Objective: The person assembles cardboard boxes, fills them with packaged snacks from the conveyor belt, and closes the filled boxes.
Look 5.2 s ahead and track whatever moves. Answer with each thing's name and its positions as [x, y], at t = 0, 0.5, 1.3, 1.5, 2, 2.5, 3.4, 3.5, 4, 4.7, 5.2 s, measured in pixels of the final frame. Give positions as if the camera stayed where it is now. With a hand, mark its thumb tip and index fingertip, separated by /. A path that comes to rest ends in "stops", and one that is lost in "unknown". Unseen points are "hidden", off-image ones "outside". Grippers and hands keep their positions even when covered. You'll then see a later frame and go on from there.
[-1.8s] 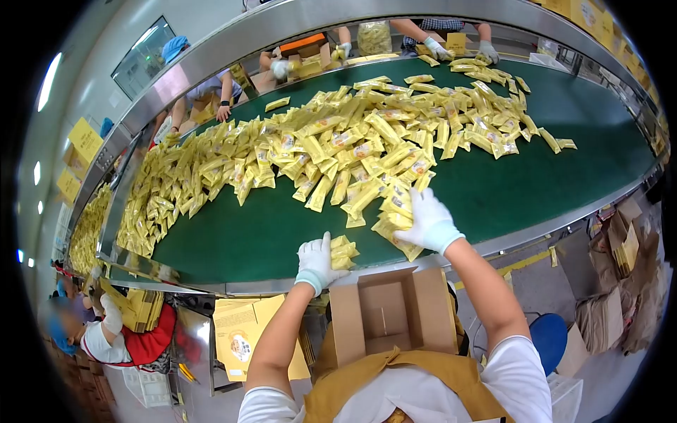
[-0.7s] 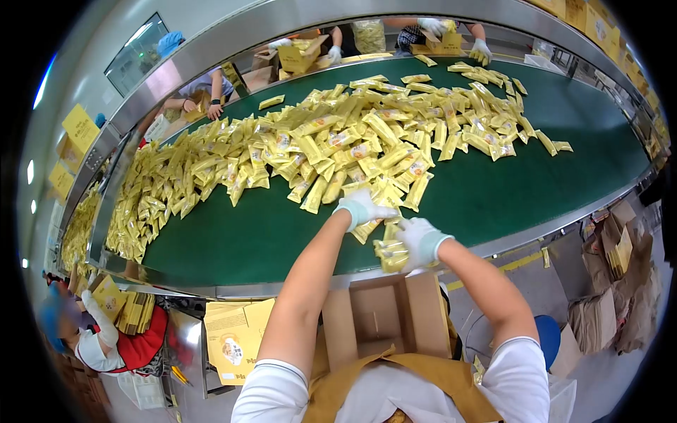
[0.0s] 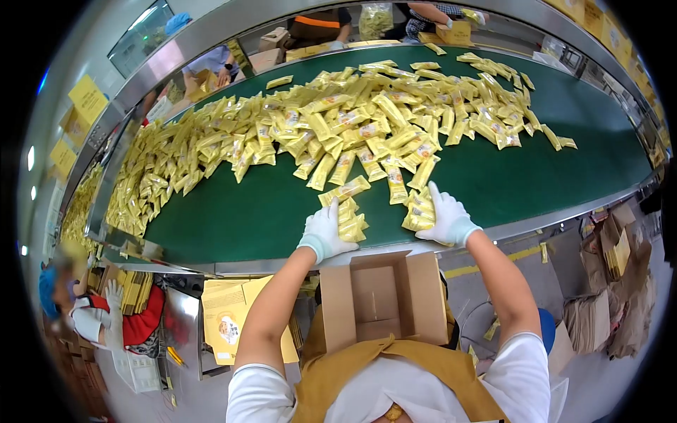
bunch of yellow snack packets: [348, 222] [370, 273] [372, 285] [369, 284] [350, 286] stops
bunch of yellow snack packets: [421, 211] [369, 327] [364, 332] [361, 332] [355, 319] stops
bunch of yellow snack packets: hidden hidden hidden hidden hidden hidden [298, 205] [292, 198] [304, 209] [301, 225] [306, 232]
bunch of yellow snack packets: hidden hidden hidden hidden hidden hidden [429, 204] [442, 207] [420, 187] [409, 199] [405, 197]
left hand: [356, 246]/[333, 198] [375, 312]/[368, 238] [381, 302]/[379, 264] [387, 303]/[382, 266] [343, 224]/[351, 222] [349, 181]/[334, 162] [295, 214]/[292, 199] [291, 205]/[285, 190] [308, 222]/[295, 209] [301, 234]/[297, 213] [310, 255]/[294, 212]
right hand: [420, 235]/[432, 183] [373, 324]/[356, 302] [373, 337]/[366, 317] [368, 344]/[368, 316] [410, 192]/[410, 189] [388, 163]/[403, 139] [431, 221]/[429, 200] [449, 223]/[448, 197] [418, 203]/[431, 194] [416, 211]/[421, 189] [389, 208]/[420, 189]

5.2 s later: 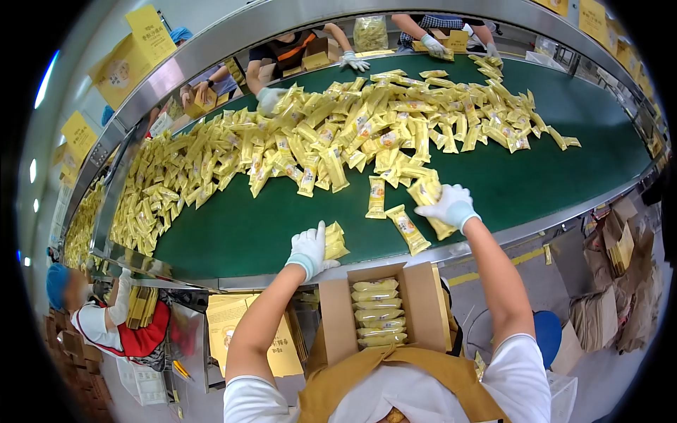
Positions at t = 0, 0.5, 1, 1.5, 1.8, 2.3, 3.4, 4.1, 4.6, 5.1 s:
bunch of yellow snack packets: [332, 242] [370, 191] [331, 217] [335, 227] [337, 229] [300, 239] [362, 295] [354, 299] stops
bunch of yellow snack packets: [432, 203] [383, 238] [404, 225] [386, 244] [396, 226] [412, 228] [363, 338] stops
left hand: [337, 265]/[319, 223] [381, 172]/[381, 178] [346, 226]/[329, 212] [343, 250]/[323, 217] [345, 250]/[325, 217] [308, 240]/[290, 220] [358, 323]/[369, 282] [328, 180]/[308, 155] [326, 227]/[320, 203] [280, 253]/[266, 240]
right hand: [418, 214]/[444, 195] [387, 263]/[396, 229] [406, 236]/[413, 209] [384, 268]/[393, 239] [399, 249]/[398, 219] [393, 259]/[404, 199] [366, 349]/[361, 332] [380, 178]/[393, 147] [366, 233]/[364, 201] [397, 276]/[388, 235]

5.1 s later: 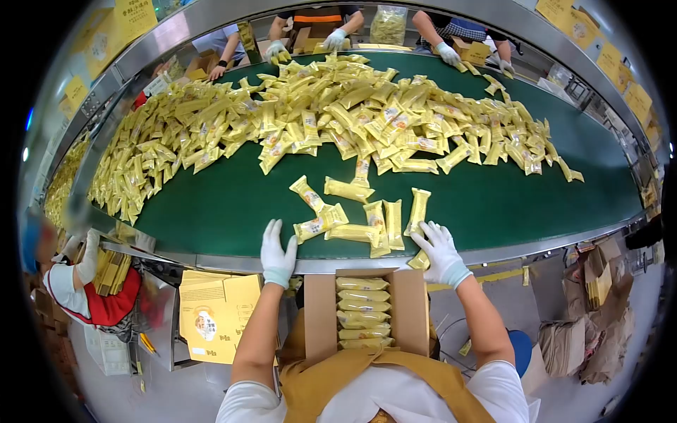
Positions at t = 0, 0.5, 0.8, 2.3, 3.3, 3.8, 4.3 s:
bunch of yellow snack packets: [421, 259] [435, 260] [419, 211] [413, 215] [363, 231] [356, 233] [381, 225]
left hand: [294, 238]/[280, 220] [287, 235]/[276, 222] [283, 235]/[272, 223] [278, 235]/[273, 226] [273, 236]/[271, 229] stops
right hand: [415, 276]/[414, 234] [445, 257]/[439, 248] [414, 211]/[427, 202] [410, 231]/[425, 197] [351, 220]/[356, 230] [345, 252]/[372, 230] [381, 249]/[390, 213]

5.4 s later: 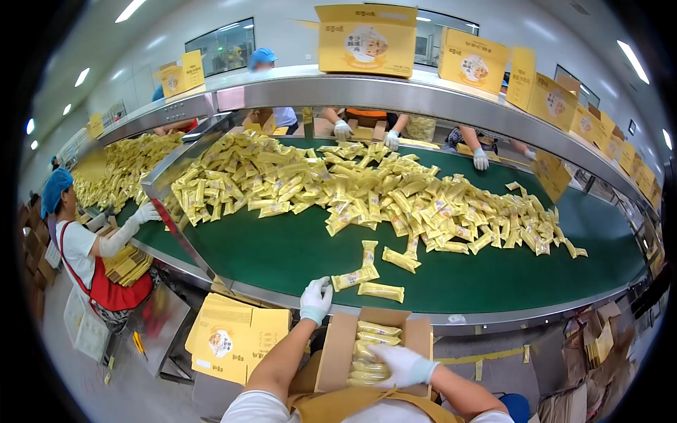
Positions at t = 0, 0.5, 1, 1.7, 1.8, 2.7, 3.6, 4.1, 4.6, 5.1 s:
open yellow cardboard box: [376, 354] [374, 359] [412, 336] [304, 81] [299, 55] hidden hidden hidden hidden hidden
yellow printed cardboard box: hidden hidden [359, 352] [359, 352] [359, 352] [359, 352] [376, 348] [407, 349] [370, 353] [378, 348]
left hand: [328, 285]/[327, 279] [318, 331]/[320, 325] [377, 375]/[366, 349] [286, 132]/[270, 115] [276, 98]/[266, 85] [313, 301]/[306, 298] [299, 324]/[325, 328] [337, 384]/[356, 381] [345, 369]/[336, 363] [362, 347]/[366, 330]
right hand: [374, 377]/[369, 352] [399, 329]/[408, 324] [457, 312]/[460, 311] [391, 101]/[379, 89] [372, 71]/[364, 59] [389, 274]/[387, 271] [453, 335]/[452, 326] [435, 340]/[449, 334] [371, 364]/[377, 352] [374, 353]/[411, 316]

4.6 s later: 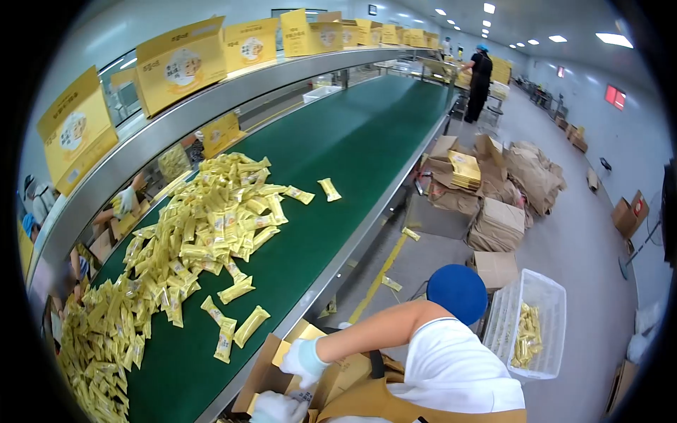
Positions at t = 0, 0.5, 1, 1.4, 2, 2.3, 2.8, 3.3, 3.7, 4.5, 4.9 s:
yellow printed cardboard box: [296, 379] [291, 374] [274, 372] [302, 376] [292, 390] [296, 388] [288, 396] stops
heap of yellow snack packets: hidden hidden hidden hidden hidden [198, 261] [202, 254] [200, 282] [188, 324] [191, 318] [191, 318]
bunch of yellow snack packets: hidden hidden hidden hidden hidden hidden hidden hidden hidden [205, 344] [186, 361]
bunch of yellow snack packets: hidden hidden hidden hidden hidden hidden hidden hidden hidden [246, 350] [201, 349]
left hand: [300, 406]/[291, 410] [281, 387]/[267, 375] [279, 405]/[230, 368] [263, 402]/[275, 384] [266, 401]/[265, 402] [269, 410]/[251, 402] [169, 298]/[162, 293] [192, 298]/[180, 291] [174, 349]/[164, 343] [213, 351]/[197, 341] [189, 352]/[181, 353]
right hand: [307, 385]/[300, 372] [297, 378]/[281, 327] [305, 320]/[301, 320] [310, 347]/[306, 311] [287, 377]/[272, 346] [304, 356]/[296, 340] [246, 207]/[252, 209] [203, 261]/[206, 246] [195, 314]/[192, 284] [255, 342]/[243, 340] [213, 353]/[205, 341]

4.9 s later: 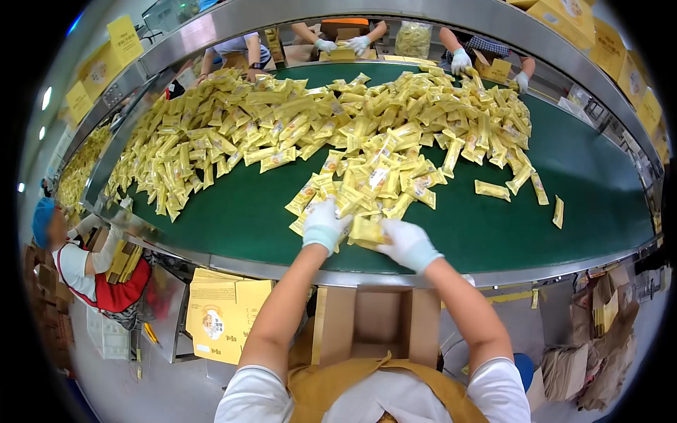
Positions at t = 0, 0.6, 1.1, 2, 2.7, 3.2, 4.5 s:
bunch of yellow snack packets: [333, 220] [338, 232] [337, 245] [361, 227] [344, 253] [295, 249] [355, 308]
bunch of yellow snack packets: [370, 232] [424, 248] [422, 230] [424, 241] [446, 254] [429, 294] [345, 348]
left hand: [346, 217]/[335, 208] [337, 246]/[331, 218] [340, 265]/[323, 222] [363, 255]/[350, 211] [348, 278]/[335, 223] [283, 233]/[306, 225] [351, 335]/[369, 299]
right hand: [378, 247]/[383, 230] [429, 261]/[431, 239] [425, 253]/[433, 219] [425, 267]/[434, 232] [438, 274]/[466, 236] [433, 300]/[418, 271] [349, 356]/[346, 344]

